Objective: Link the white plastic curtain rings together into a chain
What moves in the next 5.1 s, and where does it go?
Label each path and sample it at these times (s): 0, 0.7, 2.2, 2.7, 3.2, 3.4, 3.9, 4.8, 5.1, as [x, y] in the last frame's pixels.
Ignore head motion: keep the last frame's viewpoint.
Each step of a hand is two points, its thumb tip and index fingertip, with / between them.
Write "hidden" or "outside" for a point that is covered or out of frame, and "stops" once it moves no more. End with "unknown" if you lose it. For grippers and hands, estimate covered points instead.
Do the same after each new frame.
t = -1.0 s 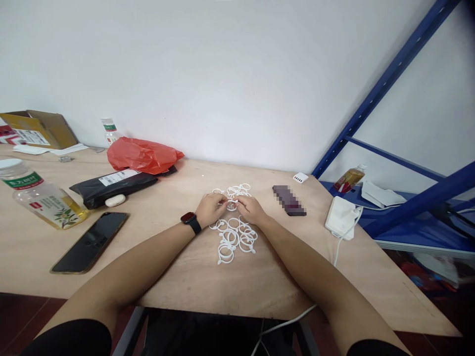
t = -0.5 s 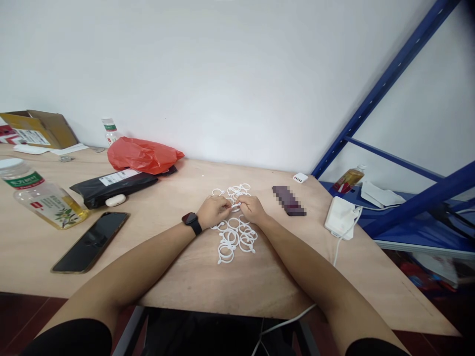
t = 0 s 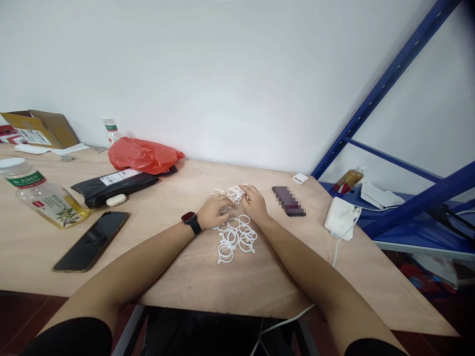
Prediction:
white plastic curtain ring: hidden [229, 220] [233, 203] [233, 192] hidden hidden hidden hidden hidden
white plastic curtain ring: hidden hidden hidden hidden hidden [224, 212] [225, 205] [232, 204] [233, 193]
left hand: [234, 214]/[237, 208] [232, 226]/[237, 221] [232, 206]/[228, 211] [221, 203]/[225, 191] [224, 216]/[227, 215] [225, 216]/[228, 214] [223, 201]/[226, 201] [228, 202]/[229, 201] [222, 208]/[225, 209]
right hand: [246, 195]/[237, 186] [244, 197]/[235, 194] [236, 204]/[230, 203] [244, 197]/[234, 190] [243, 199]/[233, 194] [242, 199]/[233, 194] [230, 211]/[224, 205] [237, 206]/[231, 208] [240, 196]/[235, 189]

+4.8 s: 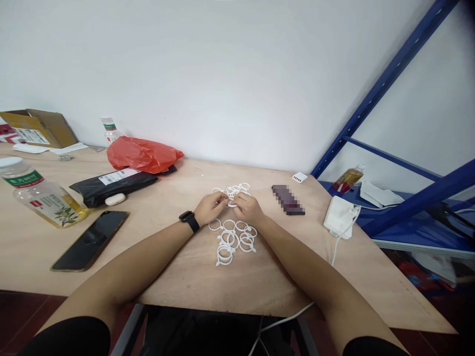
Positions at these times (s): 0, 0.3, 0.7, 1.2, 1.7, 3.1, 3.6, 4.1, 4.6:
white plastic curtain ring: [232, 203] [233, 192] hidden hidden hidden hidden hidden hidden hidden
left hand: [227, 201]/[229, 200] [222, 207]/[224, 208] [224, 217]/[225, 218] [215, 200]/[221, 202] [216, 202]/[223, 204] [219, 201]/[229, 200] [218, 201]/[228, 203] [216, 199]/[224, 194] [222, 201]/[224, 201]
right hand: [237, 205]/[231, 207] [240, 195]/[234, 188] [238, 195]/[232, 187] [239, 196]/[231, 191] [239, 198]/[232, 195] [244, 199]/[239, 202] [244, 198]/[239, 201] [240, 198]/[232, 196] [232, 217]/[225, 216]

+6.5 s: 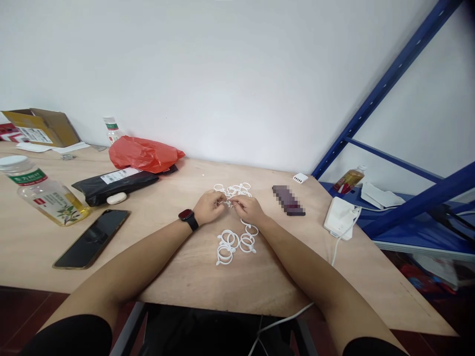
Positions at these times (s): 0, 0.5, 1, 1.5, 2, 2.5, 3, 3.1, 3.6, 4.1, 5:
white plastic curtain ring: [246, 221] [246, 221] [246, 221] [246, 221] [246, 221] [246, 221] [247, 220] [247, 220] [237, 209] [235, 204] hidden
white plastic curtain ring: [252, 229] [252, 229] [252, 229] [252, 229] [252, 229] [252, 229] [252, 229] [252, 229] [252, 229] [252, 229] [238, 218]
left hand: [222, 204]/[226, 203] [221, 204]/[222, 209] [227, 200]/[228, 199] [226, 203]/[231, 202] [222, 205]/[227, 207] [220, 202]/[226, 206] [221, 201]/[229, 202] [221, 201]/[229, 203] [222, 202]/[230, 199] [231, 209]/[233, 207] [224, 206]/[228, 204]
right hand: [235, 203]/[228, 201] [237, 204]/[231, 204] [241, 203]/[235, 205] [241, 199]/[231, 196] [240, 198]/[232, 196] [239, 204]/[231, 204] [251, 218]/[242, 217] [248, 219]/[243, 219] [239, 208]/[239, 208] [236, 202]/[236, 203] [243, 211]/[241, 212]

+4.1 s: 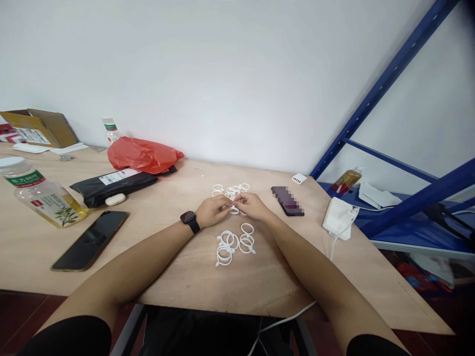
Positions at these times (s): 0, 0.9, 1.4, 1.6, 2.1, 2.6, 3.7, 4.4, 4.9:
white plastic curtain ring: [247, 228] [237, 218] [235, 214] [233, 208] [231, 208] [231, 208] [230, 202] [232, 199] hidden
left hand: [230, 209]/[232, 208] [223, 206]/[227, 205] [224, 207]/[228, 207] [223, 207]/[228, 206] [223, 206]/[228, 206] [222, 207]/[229, 208] [223, 203]/[230, 200] [227, 204]/[229, 199] [232, 232]/[230, 229]
right hand: [235, 203]/[235, 204] [242, 211]/[240, 213] [236, 211]/[231, 209] [234, 207]/[229, 200] [232, 204]/[225, 201] [233, 204]/[224, 201] [234, 203]/[229, 201] [242, 202]/[237, 204] [243, 201]/[237, 204]

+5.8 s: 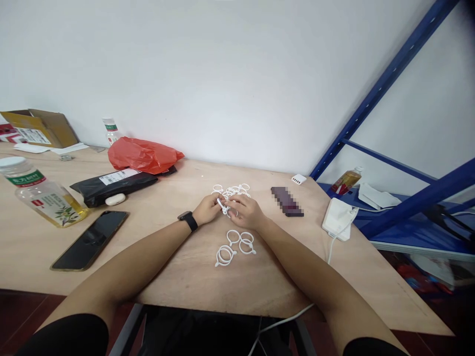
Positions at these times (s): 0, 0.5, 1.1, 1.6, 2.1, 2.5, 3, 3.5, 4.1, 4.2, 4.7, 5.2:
white plastic curtain ring: [222, 206] [225, 203] [230, 201] [229, 201] [229, 202] [230, 203] [230, 205] [233, 195] hidden hidden hidden hidden
white plastic curtain ring: [233, 236] [233, 236] [233, 236] [233, 236] [233, 236] [233, 236] [233, 236] [233, 236] [231, 225] [232, 225] [228, 222] [231, 202]
right hand: [231, 211]/[223, 205] [230, 207]/[226, 203] [234, 203]/[228, 194] [238, 205]/[229, 201] [237, 205]/[229, 202] [236, 203]/[229, 200] [238, 206]/[232, 206] [238, 200]/[233, 197] [228, 217]/[229, 218] [230, 214]/[229, 215] [231, 216]/[228, 217] [240, 203]/[228, 196]

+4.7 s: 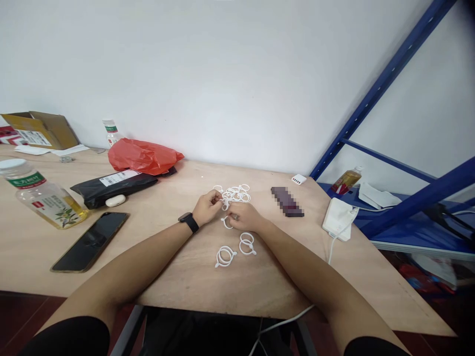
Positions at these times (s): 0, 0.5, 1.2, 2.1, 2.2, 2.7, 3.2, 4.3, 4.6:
white plastic curtain ring: [229, 222] [231, 202] [230, 202] hidden hidden hidden hidden hidden hidden
white plastic curtain ring: [246, 238] [246, 238] [246, 238] [246, 236] [245, 231] [245, 233] [235, 230] [236, 221] [235, 221]
left hand: [221, 202]/[222, 201] [223, 204]/[226, 202] [220, 205]/[226, 208] [242, 240]/[248, 240] [241, 239]/[244, 239] [242, 241]/[245, 237] [241, 236]/[240, 231] [232, 219]/[241, 219] [230, 220]/[240, 221]
right hand: [231, 217]/[228, 218] [241, 204]/[228, 197] [241, 204]/[228, 198] [240, 199]/[235, 194] [240, 199]/[235, 195] [239, 199]/[235, 196] [240, 200]/[236, 198] stops

